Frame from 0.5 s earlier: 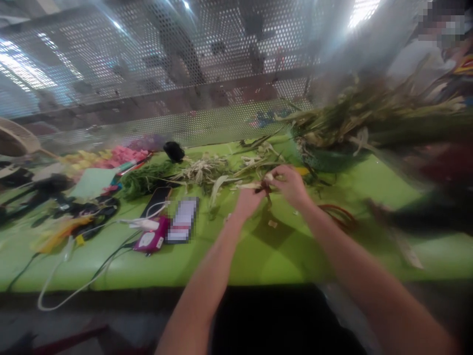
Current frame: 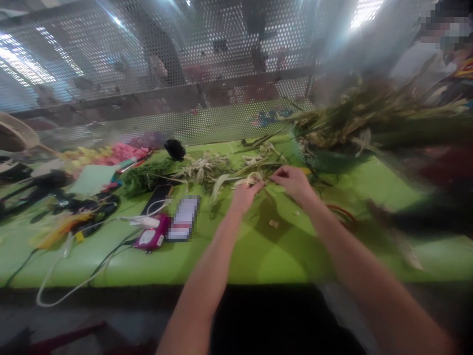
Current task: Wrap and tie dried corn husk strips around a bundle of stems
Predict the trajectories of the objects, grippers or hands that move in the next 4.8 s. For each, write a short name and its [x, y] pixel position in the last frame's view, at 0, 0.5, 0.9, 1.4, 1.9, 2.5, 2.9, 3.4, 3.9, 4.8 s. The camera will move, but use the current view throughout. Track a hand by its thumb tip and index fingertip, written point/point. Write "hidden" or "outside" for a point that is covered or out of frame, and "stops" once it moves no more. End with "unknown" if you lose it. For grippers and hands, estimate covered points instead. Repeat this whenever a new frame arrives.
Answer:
right hand: [250, 177]/[255, 180] [240, 190]/[235, 186] [247, 182]/[244, 181] [246, 185]/[241, 187] [239, 188]/[235, 189] [249, 178]/[249, 177] [242, 183]/[244, 184] [244, 184]/[241, 186] [248, 180]/[245, 180] [250, 173]/[252, 170]

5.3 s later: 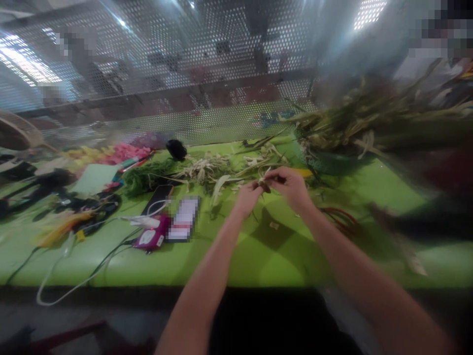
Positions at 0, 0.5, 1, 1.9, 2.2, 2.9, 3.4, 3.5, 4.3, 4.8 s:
small bundle of dried corn husk strips and stems: [263, 184] [263, 184] [263, 189] [261, 188] [261, 190] [260, 190] [252, 182] [254, 183] [251, 187] [259, 184]
left hand: [245, 188]/[249, 193] [244, 189]/[247, 193] [243, 193]/[246, 197] [246, 195]/[248, 196] [246, 198]/[246, 198] [249, 196]/[246, 199] [231, 176]/[234, 173] [235, 177]/[237, 174] [230, 176]/[232, 174] [234, 176]/[239, 186]
right hand: [246, 181]/[246, 180] [250, 181]/[247, 183] [249, 184]/[245, 186] [246, 188]/[239, 188] [247, 191]/[237, 188] [244, 188]/[242, 190] [232, 195]/[231, 197] [233, 195]/[233, 198] [236, 203]/[238, 206] [247, 181]/[248, 182]

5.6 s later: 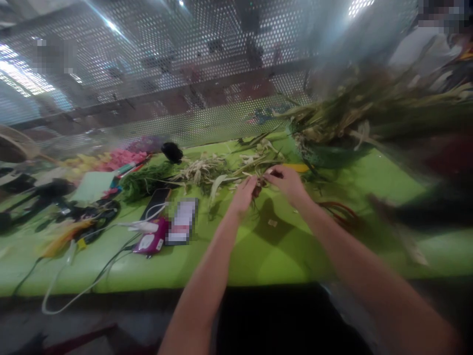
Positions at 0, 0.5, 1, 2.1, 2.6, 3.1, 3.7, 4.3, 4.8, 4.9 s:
left hand: [237, 177]/[239, 185] [245, 182]/[247, 190] [251, 193]/[253, 194] [233, 179]/[236, 181] [235, 177]/[238, 174] [235, 177]/[238, 172] [235, 176]/[239, 180] [242, 187]/[237, 173] [241, 182]/[241, 184] [240, 182]/[238, 185]
right hand: [244, 177]/[246, 180] [249, 173]/[249, 173] [245, 177]/[246, 179] [243, 178]/[245, 181] [246, 178]/[245, 176] [242, 186]/[240, 187] [241, 184]/[244, 182] [242, 177]/[245, 178] stops

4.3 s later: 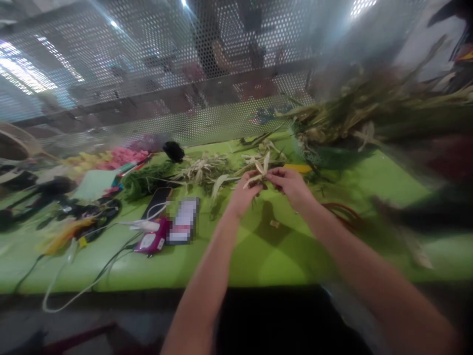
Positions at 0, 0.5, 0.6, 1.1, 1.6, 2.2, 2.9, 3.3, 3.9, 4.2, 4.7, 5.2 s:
left hand: [244, 187]/[239, 173] [243, 182]/[243, 184] [242, 182]/[240, 185] [245, 183]/[246, 185] [249, 184]/[249, 185] [255, 188]/[253, 190] [240, 178]/[240, 179] [240, 176]/[236, 179] [243, 182]/[242, 185] [241, 181]/[241, 184] [246, 184]/[244, 187] [238, 178]/[234, 181]

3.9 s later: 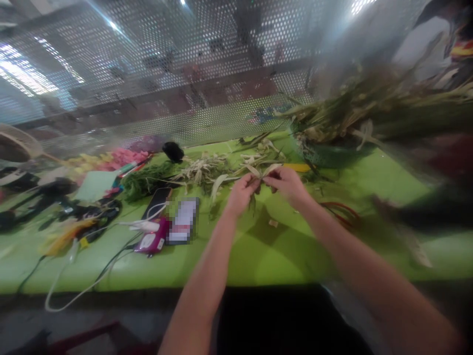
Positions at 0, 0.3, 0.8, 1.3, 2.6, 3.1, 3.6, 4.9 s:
left hand: [242, 182]/[241, 184] [240, 181]/[240, 183] [244, 183]/[243, 187] [237, 177]/[233, 181] [238, 177]/[236, 178] [237, 176]/[236, 179] [239, 178]/[239, 184] [228, 169]/[241, 176]
right hand: [241, 181]/[246, 182] [242, 180]/[246, 181] [242, 176]/[248, 180] [240, 183]/[241, 183] [238, 179]/[240, 184] [233, 188]/[237, 190] [241, 177]/[248, 182] [236, 192]/[235, 188]

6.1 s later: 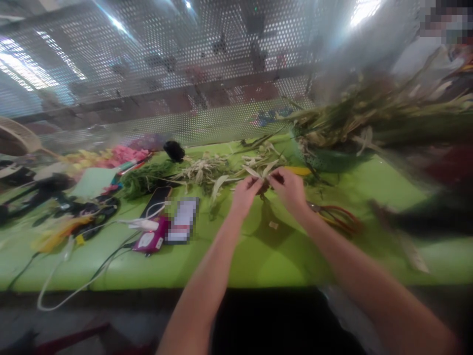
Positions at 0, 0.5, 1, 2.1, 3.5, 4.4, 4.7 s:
left hand: [244, 180]/[243, 184] [238, 183]/[238, 187] [241, 182]/[242, 182] [245, 186]/[247, 190] [242, 192]/[241, 189] [238, 191]/[241, 186] [240, 187]/[241, 184]
right hand: [249, 179]/[249, 184] [241, 187]/[244, 178] [249, 174]/[247, 172] [242, 181]/[251, 174] [248, 185]/[242, 187] stops

